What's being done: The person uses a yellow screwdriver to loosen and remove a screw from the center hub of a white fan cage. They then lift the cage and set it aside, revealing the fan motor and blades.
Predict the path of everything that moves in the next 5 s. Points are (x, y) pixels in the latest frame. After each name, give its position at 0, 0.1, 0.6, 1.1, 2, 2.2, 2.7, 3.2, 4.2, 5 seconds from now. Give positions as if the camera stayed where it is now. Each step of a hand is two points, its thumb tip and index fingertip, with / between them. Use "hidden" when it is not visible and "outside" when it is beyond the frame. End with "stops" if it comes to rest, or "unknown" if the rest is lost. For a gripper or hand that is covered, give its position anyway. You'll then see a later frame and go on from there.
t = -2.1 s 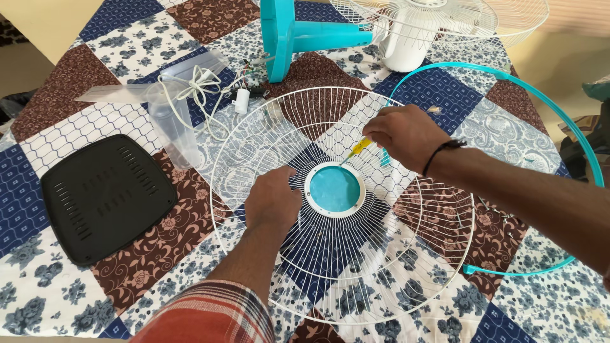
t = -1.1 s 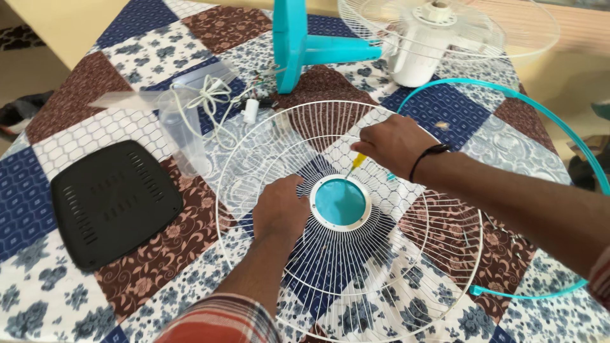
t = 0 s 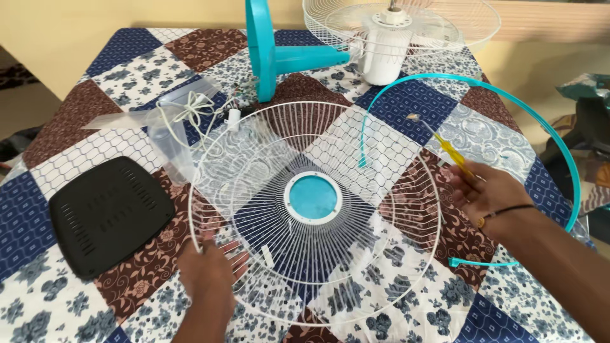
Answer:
yellow screwdriver: (452, 153) (451, 160) (359, 191) (352, 194) hidden hidden hidden hidden hidden hidden
white fan cage with teal hub: (313, 197) (298, 200) (204, 189) (174, 177) (153, 99) (143, 73) (133, 68) (129, 70) (116, 121) (133, 135)
translucent three-blade fan propeller: (164, 119) (164, 119) (164, 119) (164, 119) (164, 119) (164, 119) (130, 122) (133, 122) outside outside
left hand: (209, 236)/(217, 244) (190, 246)/(198, 245) (91, 293)/(97, 282) (63, 291)/(69, 278) (5, 184)/(51, 187) (81, 181)/(94, 180) (140, 153)/(150, 152) (139, 148)/(146, 142) outside (11, 151)/(23, 132)
right hand: (467, 165)/(456, 170) (465, 171)/(455, 176) (367, 199)/(371, 197) (349, 181)/(348, 180) (222, 136)/(217, 146) (208, 122)/(206, 130) (196, 113)/(195, 121) (189, 105)/(188, 114) (171, 154)/(173, 164) (168, 153)/(177, 161)

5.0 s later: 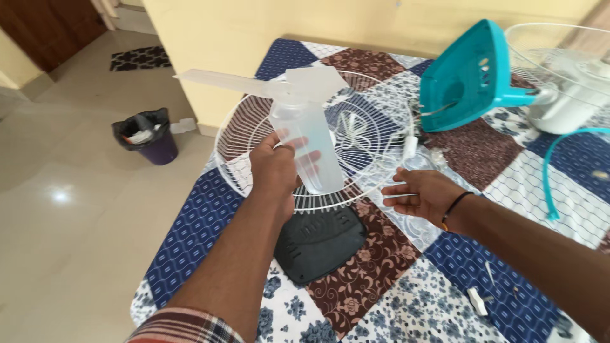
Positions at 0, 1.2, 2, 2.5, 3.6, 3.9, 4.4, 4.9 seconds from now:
translucent three-blade fan propeller: (295, 95) (564, 30) outside outside outside outside outside outside
teal fan body with white motor and rear cage: (516, 96) (516, 96) (516, 96) (516, 96) (526, 99) (533, 103) (549, 111) (541, 145)
left hand: (293, 148)/(296, 130) (569, 123)/(554, 97) outside outside (535, 111)/(504, 105) (552, 118)/(518, 117) (559, 120)/(538, 123) (539, 149)/(516, 156)
right hand: (400, 173)/(392, 181) outside outside outside outside outside outside outside

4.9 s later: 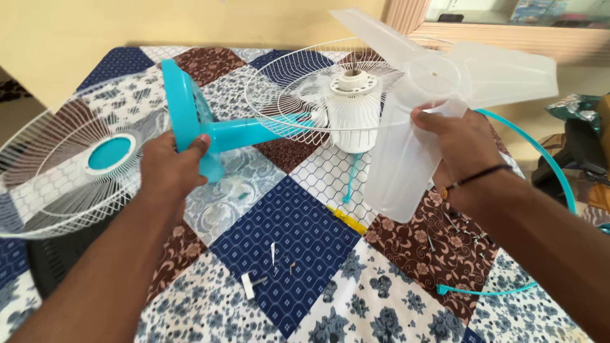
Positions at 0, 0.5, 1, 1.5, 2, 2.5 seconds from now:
translucent three-blade fan propeller: (435, 74) (435, 113) (478, 50) (470, 121) (479, 140) (478, 152)
teal fan body with white motor and rear cage: (261, 130) (253, 139) (251, 136) (266, 140) (259, 142) (263, 145)
left hand: (207, 138)/(204, 146) (194, 148)/(190, 161) (192, 150)/(188, 159) (201, 124)/(175, 101) (359, 104)/(358, 84) (377, 130)/(373, 107)
right hand: (418, 114)/(417, 112) (430, 143)/(423, 146) (478, 67)/(465, 77) (460, 138)/(452, 139) (460, 157)/(460, 161) (456, 169)/(450, 172)

